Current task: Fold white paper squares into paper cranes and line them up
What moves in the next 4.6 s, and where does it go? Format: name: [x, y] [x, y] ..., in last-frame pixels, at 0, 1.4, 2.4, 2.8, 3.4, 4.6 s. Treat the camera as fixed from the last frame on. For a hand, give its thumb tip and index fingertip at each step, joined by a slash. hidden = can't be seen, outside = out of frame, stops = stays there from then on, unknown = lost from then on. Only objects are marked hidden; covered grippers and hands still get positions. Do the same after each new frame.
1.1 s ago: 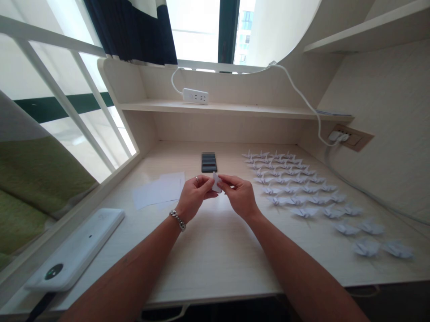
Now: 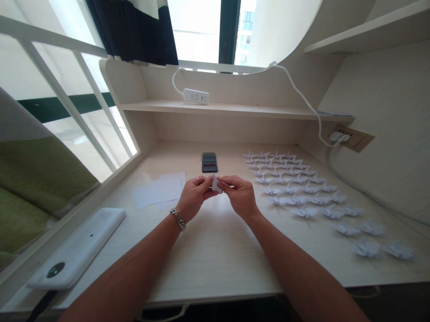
left hand: [216, 177]/[213, 184] [215, 182]/[217, 182] [213, 182]/[212, 177] [211, 179]/[211, 175] [219, 181]/[215, 192] [223, 187]/[218, 188]
right hand: [218, 183]/[216, 179] [218, 186]/[217, 183] [215, 191]/[222, 188] [215, 187]/[220, 192] [212, 189]/[218, 193] [215, 184]/[219, 189]

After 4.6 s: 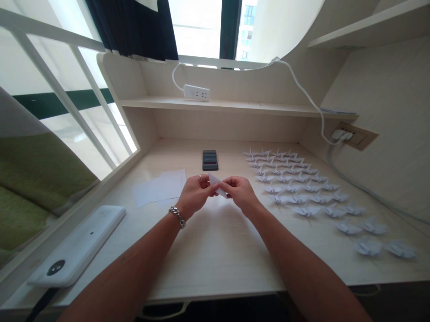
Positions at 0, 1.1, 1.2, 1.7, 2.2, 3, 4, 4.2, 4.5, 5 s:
left hand: [224, 184]/[219, 186] [222, 183]/[215, 175] [223, 183]/[216, 175] [220, 185]/[213, 176] [222, 184]/[215, 177] [218, 183]/[212, 177] [218, 178]/[219, 178] [218, 178]/[219, 179] [219, 179]/[218, 175] [220, 181]/[211, 179]
right hand: [216, 182]/[220, 187] [218, 180]/[220, 186] [218, 180]/[221, 185] [221, 178]/[220, 185] [216, 182]/[218, 188] [217, 182]/[219, 186] [218, 188]/[219, 190] [219, 189]/[219, 189] [219, 189]/[218, 190] [220, 182]/[224, 178]

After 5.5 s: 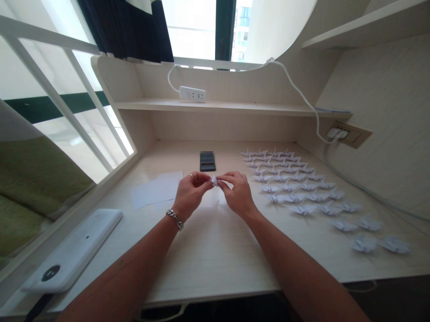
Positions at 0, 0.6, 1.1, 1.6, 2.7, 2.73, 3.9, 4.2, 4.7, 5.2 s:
partly folded white paper: [215, 182] [218, 180] [222, 179] [224, 178] [217, 183] [217, 183] stops
right hand: [220, 182]/[216, 178] [220, 177]/[217, 182] [220, 175]/[220, 179] [222, 173]/[222, 179] [212, 181]/[213, 187] [212, 181]/[213, 188] [215, 181]/[215, 186] [213, 185]/[215, 191] [217, 184]/[218, 181] [221, 177]/[223, 175]

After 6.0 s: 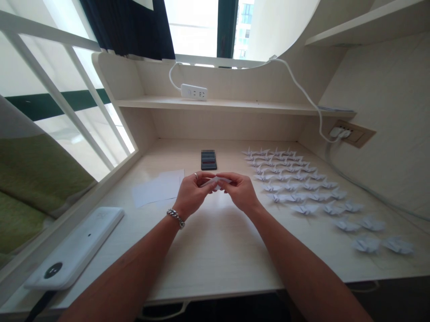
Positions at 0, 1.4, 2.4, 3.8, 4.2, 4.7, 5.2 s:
partly folded white paper: [215, 182] [218, 187] [220, 190] [217, 188] stops
right hand: [217, 181]/[215, 176] [218, 184]/[218, 181] [218, 182]/[219, 181] [217, 184]/[218, 182] [216, 184]/[219, 182] [217, 184]/[221, 183] [217, 185]/[222, 184]

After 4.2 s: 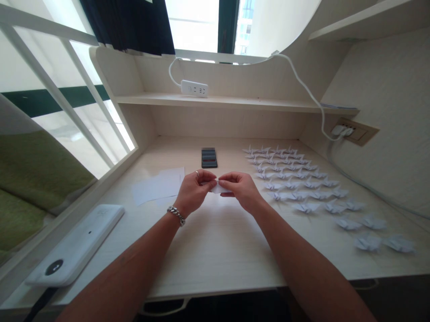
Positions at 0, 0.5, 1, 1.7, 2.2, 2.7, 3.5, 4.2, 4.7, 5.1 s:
left hand: [220, 182]/[216, 179] [219, 184]/[215, 178] [219, 182]/[213, 177] [218, 182]/[211, 177] [220, 183]/[218, 186] [218, 186]/[218, 191] [218, 190]/[220, 190] [217, 187]/[217, 189] [216, 187]/[217, 187] [215, 182]/[216, 184]
right hand: [217, 181]/[219, 180] [218, 182]/[222, 181] [218, 183]/[223, 182] [219, 182]/[222, 178] [221, 182]/[225, 180] [219, 187]/[221, 183] [221, 187]/[224, 183] [224, 183]/[225, 179] [223, 181]/[224, 178] [228, 174]/[228, 173]

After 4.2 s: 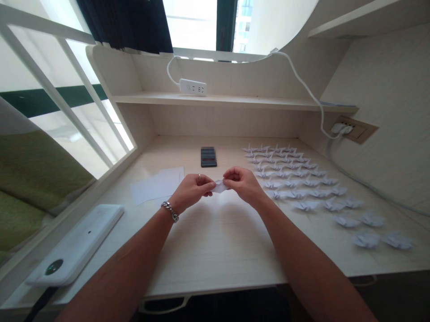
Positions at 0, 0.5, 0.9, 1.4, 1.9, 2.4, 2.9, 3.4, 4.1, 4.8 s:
left hand: [216, 186]/[216, 188] [215, 186]/[216, 186] [214, 182]/[215, 183] [218, 178]/[220, 177] [215, 179]/[211, 174] [219, 182]/[218, 180] [218, 183]/[217, 181] [218, 184]/[217, 183] [220, 182]/[216, 178] [216, 180]/[214, 177]
right hand: [223, 182]/[224, 178] [222, 180]/[223, 177] [227, 173]/[227, 172] [218, 176]/[214, 174] [218, 177]/[217, 178] [216, 181]/[217, 179] [217, 183]/[218, 179] [218, 179]/[218, 180] [218, 181]/[216, 181] [217, 181]/[219, 177]

